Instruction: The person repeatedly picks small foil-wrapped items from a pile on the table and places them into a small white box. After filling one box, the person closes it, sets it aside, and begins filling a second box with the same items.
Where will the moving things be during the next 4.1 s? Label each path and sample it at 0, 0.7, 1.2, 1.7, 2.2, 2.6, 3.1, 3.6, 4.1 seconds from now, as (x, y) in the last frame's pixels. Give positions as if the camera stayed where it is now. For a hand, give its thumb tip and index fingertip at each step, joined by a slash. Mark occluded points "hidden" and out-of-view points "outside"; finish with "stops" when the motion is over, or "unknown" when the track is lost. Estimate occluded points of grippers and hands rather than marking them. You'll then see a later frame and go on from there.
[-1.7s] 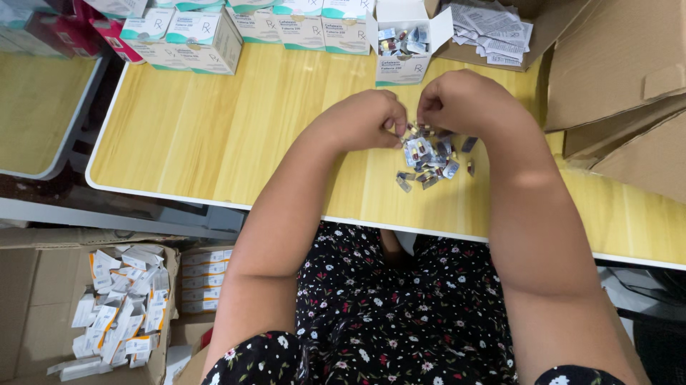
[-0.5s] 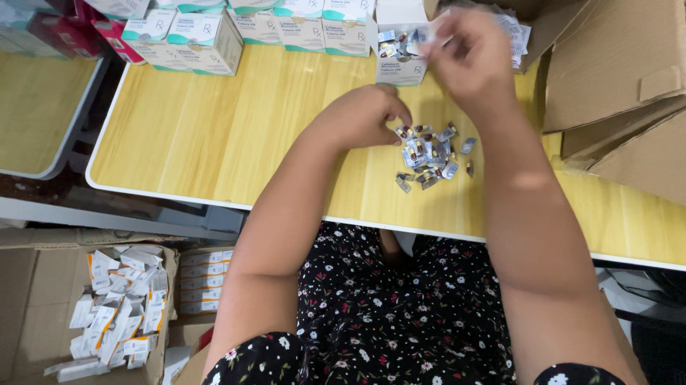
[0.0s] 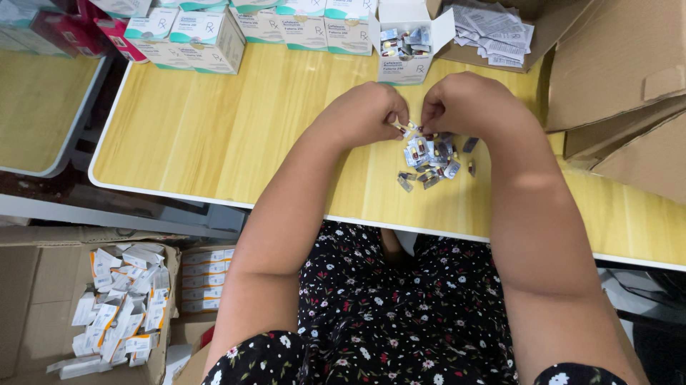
foil-wrapped capsule: hidden (398, 116) (400, 110) (401, 40) hidden hidden hidden hidden hidden
left hand: (395, 139)/(399, 125) (379, 50)/(376, 42) (400, 111)/(393, 107) (398, 59)/(396, 46) (409, 125)/(410, 106) (402, 161)/(414, 139) (401, 139)/(405, 132) (389, 61)/(392, 31) (392, 165)/(396, 144)
right hand: (432, 133)/(429, 123) (420, 69)/(425, 61) (452, 120)/(453, 111) (455, 128)/(448, 118) (445, 58)/(444, 53) (443, 121)/(441, 110) (424, 48)/(448, 15) (420, 139)/(419, 117) (418, 78)/(425, 71)

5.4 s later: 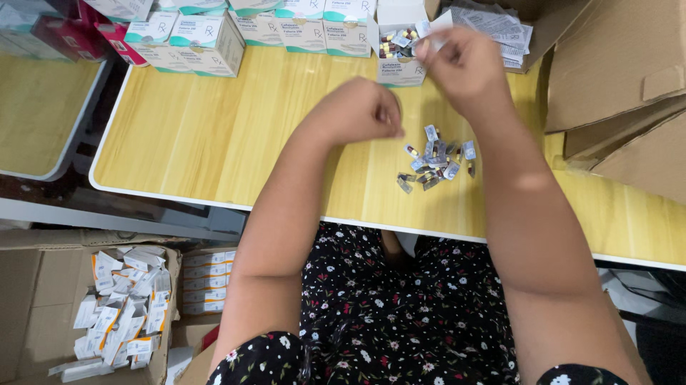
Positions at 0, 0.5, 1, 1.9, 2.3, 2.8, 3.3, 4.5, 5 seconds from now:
foil-wrapped capsule: (412, 151) (415, 135) hidden hidden hidden hidden hidden hidden hidden
foil-wrapped capsule: hidden hidden hidden (412, 162) (413, 164) (408, 93) (419, 111) hidden hidden
left hand: (400, 139)/(393, 128) (406, 134)/(408, 125) (384, 79)/(379, 77) (403, 54)/(405, 32) (391, 114)/(392, 107) (390, 189)/(393, 163) (396, 164)/(390, 152) (410, 125)/(419, 107) (408, 122)/(417, 107)
right hand: (417, 61)/(425, 48) (432, 139)/(444, 122) (422, 83)/(427, 81) (438, 68)/(448, 56) (421, 175)/(405, 156) (409, 87)/(409, 83) (418, 118)/(423, 107) (440, 128)/(431, 107) (438, 54)/(456, 29)

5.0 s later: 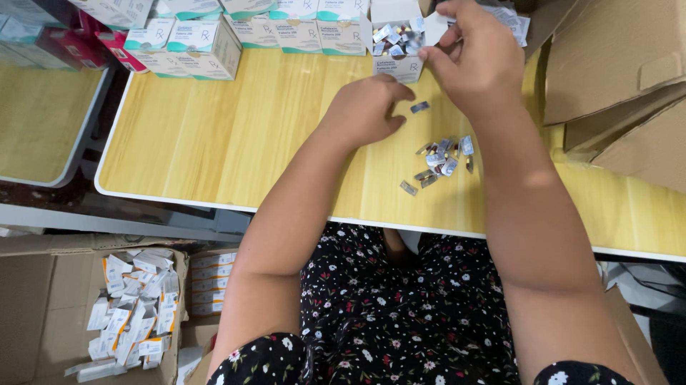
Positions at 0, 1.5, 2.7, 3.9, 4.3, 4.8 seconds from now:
pile of foil-wrapped capsules: (442, 159) (442, 166) (396, 128) (399, 133) stops
left hand: (400, 121)/(408, 106) (431, 208)/(469, 139) (380, 138)/(381, 122) (355, 45)/(356, 36) (380, 134)/(395, 112) (380, 129)/(383, 116)
right hand: (426, 53)/(443, 28) (483, 133)/(474, 126) (422, 131)/(417, 118) (424, 111)/(420, 104) (435, 45)/(441, 29) (412, 106)/(408, 91)

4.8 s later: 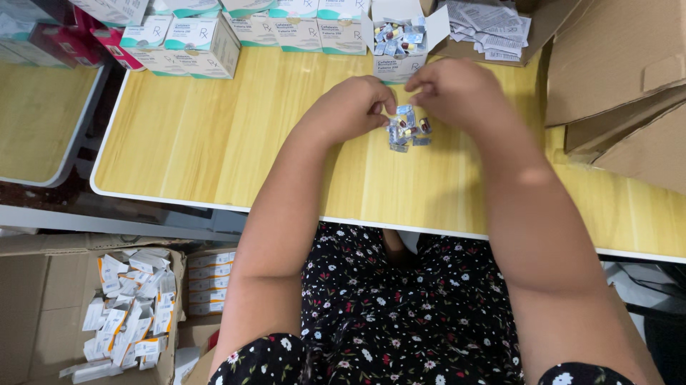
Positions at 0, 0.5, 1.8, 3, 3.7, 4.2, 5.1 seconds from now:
white and teal medicine box: (400, 48) (400, 48) (400, 48) (400, 67) (405, 69) (404, 72) (397, 77)
left hand: (384, 127)/(388, 114) (384, 118)/(381, 111) (373, 47)/(339, 23) (398, 100)/(375, 55) (399, 90)/(373, 36) (396, 94)/(374, 41) (385, 94)/(369, 66)
right hand: (417, 104)/(413, 89) (420, 53)/(427, 38) (430, 52)/(433, 38) (421, 86)/(427, 34) (424, 93)/(437, 31) (422, 100)/(429, 35) (413, 65)/(416, 46)

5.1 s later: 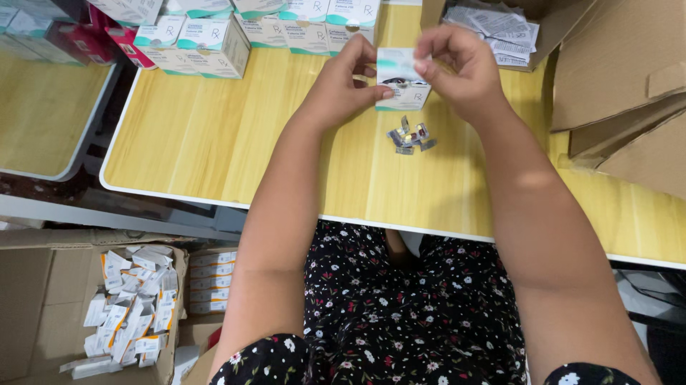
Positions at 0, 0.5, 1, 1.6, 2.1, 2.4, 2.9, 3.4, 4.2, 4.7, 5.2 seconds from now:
white and teal medicine box: (403, 78) (401, 80) (401, 81) (398, 81) (401, 81) (401, 81) (398, 80) (400, 80) (407, 84) outside outside
left hand: (391, 95)/(375, 67) (391, 102)/(367, 68) (394, 95)/(371, 69) (404, 99)/(369, 59) (398, 108)/(372, 55) (385, 93)/(372, 57) (391, 99)/(373, 52) (393, 108)/(378, 50) (407, 113)/(390, 84) outside outside
right hand: (420, 67)/(423, 47) (405, 86)/(404, 72) (407, 75)/(412, 66) (402, 83)/(406, 74) (407, 74)/(407, 64) (408, 73)/(408, 63) (403, 81)/(402, 71) (399, 86)/(405, 76) (436, 85)/(416, 62) (452, 41)/(454, 19) (436, 49)/(433, 37)

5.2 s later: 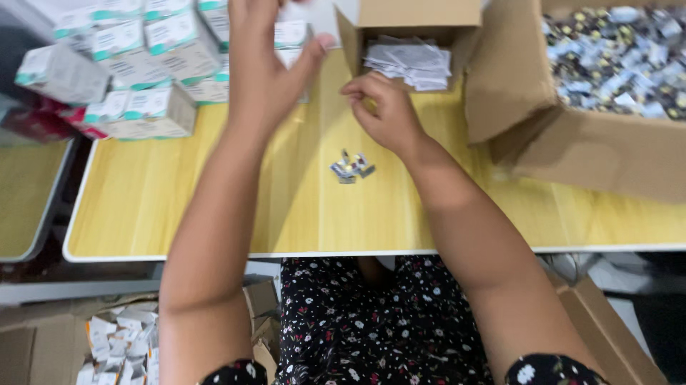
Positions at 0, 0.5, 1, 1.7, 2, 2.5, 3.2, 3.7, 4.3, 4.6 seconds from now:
small white carton: hidden hidden hidden (441, 143) (425, 165) (400, 198) (376, 288) (420, 293) (430, 220) (443, 222)
left hand: (320, 41)/outside outside outside (363, 156)/(360, 150) (393, 180)/(389, 170) (385, 233)/(371, 208) (369, 317)/(343, 262) (402, 325)/(395, 272) (441, 237)/(427, 197) (433, 244)/(436, 204)
right hand: (353, 99)/(348, 90) (330, 141)/(327, 137) (411, 140)/(413, 145) (430, 150)/(459, 128) (441, 148)/(436, 110) (390, 209)/(409, 191) (365, 282)/(372, 265) (413, 309)/(416, 246) (446, 239)/(440, 221) (459, 256)/(449, 243)

